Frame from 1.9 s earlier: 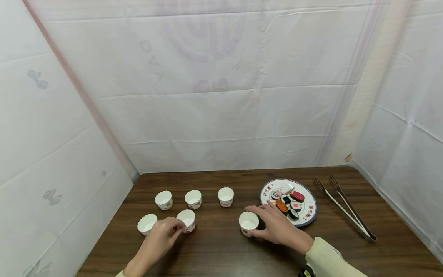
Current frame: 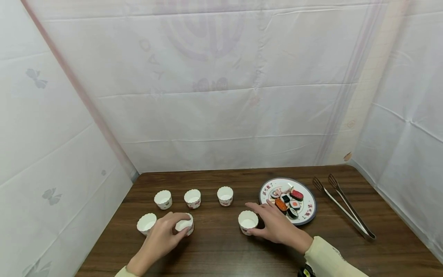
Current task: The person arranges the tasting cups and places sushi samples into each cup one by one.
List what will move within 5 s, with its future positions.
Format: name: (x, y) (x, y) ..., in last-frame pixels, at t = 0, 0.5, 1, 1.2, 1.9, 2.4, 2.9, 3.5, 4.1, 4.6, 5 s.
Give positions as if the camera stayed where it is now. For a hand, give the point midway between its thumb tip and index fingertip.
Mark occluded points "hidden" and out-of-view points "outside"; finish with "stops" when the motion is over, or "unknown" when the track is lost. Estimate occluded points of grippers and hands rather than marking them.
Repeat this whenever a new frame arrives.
white paper tasting cup: (248, 222) (248, 222) (248, 222) (248, 222) (253, 223) (253, 223) (253, 223) (253, 223) (251, 217) (233, 211) (223, 215)
left hand: (184, 226) (209, 219) (231, 220) (237, 224) (243, 232) (243, 232) (243, 232) (243, 232) (242, 227) (226, 221) (216, 225)

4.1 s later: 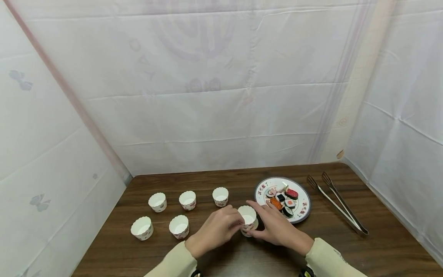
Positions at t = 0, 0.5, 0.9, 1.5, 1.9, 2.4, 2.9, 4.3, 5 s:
white paper tasting cup: (247, 217) (229, 211) (219, 216) (215, 223) (215, 225) stops
white paper tasting cup: (248, 230) (248, 224) (248, 224) (248, 223) (248, 224) (245, 218) (241, 210) stops
left hand: (238, 227) (221, 222) (212, 227) (208, 233) (207, 236) (206, 237) (206, 236) (140, 218) (131, 227)
right hand: (241, 217) (241, 220) (241, 222) (241, 223) (241, 223) (239, 217) (235, 209) (299, 188) (322, 195)

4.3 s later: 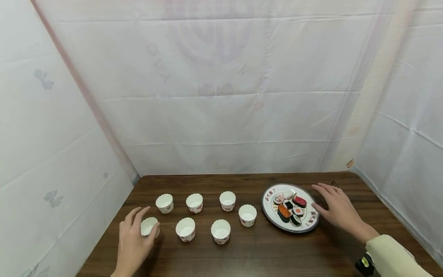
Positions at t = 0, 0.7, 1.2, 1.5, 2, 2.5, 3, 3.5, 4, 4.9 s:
metal tongs: (334, 184) (334, 184) (341, 206) (340, 204) (320, 192) (287, 196) (287, 202) (284, 201) (283, 204) (259, 183)
orange roe sushi: (284, 212) (284, 212) (284, 212) (284, 212) (284, 212) (284, 212) (284, 212) (284, 210) (285, 209) (261, 191)
left hand: (148, 218) (138, 227) (143, 229) stops
right hand: (308, 197) (332, 204) (338, 207) (340, 206) (338, 203) (320, 216) (316, 227) (317, 226) (318, 222) (294, 196)

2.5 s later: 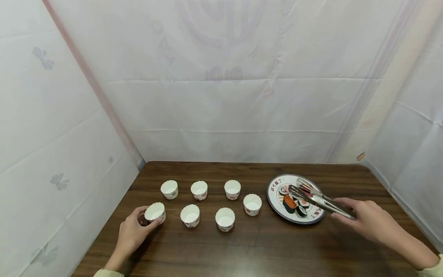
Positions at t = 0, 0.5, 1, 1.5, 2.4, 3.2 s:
metal tongs: (324, 201) (321, 207) (318, 207) (317, 209) (297, 187) (231, 185)
orange roe sushi: (289, 204) (289, 204) (290, 202) (291, 201) (268, 182) (212, 186)
right hand: (327, 208) (322, 219) (324, 219) (325, 214) (302, 188) (242, 185)

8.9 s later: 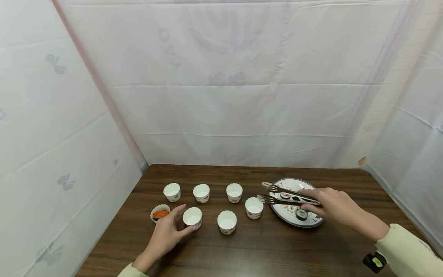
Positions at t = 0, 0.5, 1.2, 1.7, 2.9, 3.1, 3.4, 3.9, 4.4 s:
metal tongs: (292, 197) (312, 209) (323, 215) (330, 219) (330, 218) (327, 213) (318, 206) (296, 197) (268, 192)
sushi roll with green center: (301, 215) (301, 215) (301, 215) (303, 214) (303, 212) (300, 208) (293, 203) (272, 196) (245, 192)
right hand: (295, 200) (317, 214) (329, 223) (339, 227) (338, 225) (335, 221) (325, 212) (301, 201) (274, 195)

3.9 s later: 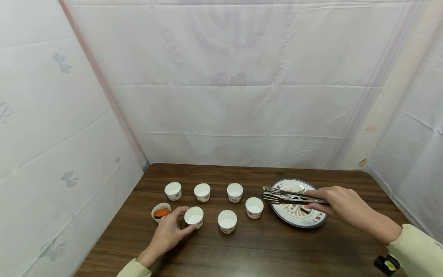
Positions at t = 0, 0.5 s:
metal tongs: (296, 197) (268, 192)
sushi roll with green center: (272, 195) (246, 192)
right hand: (301, 201) (274, 195)

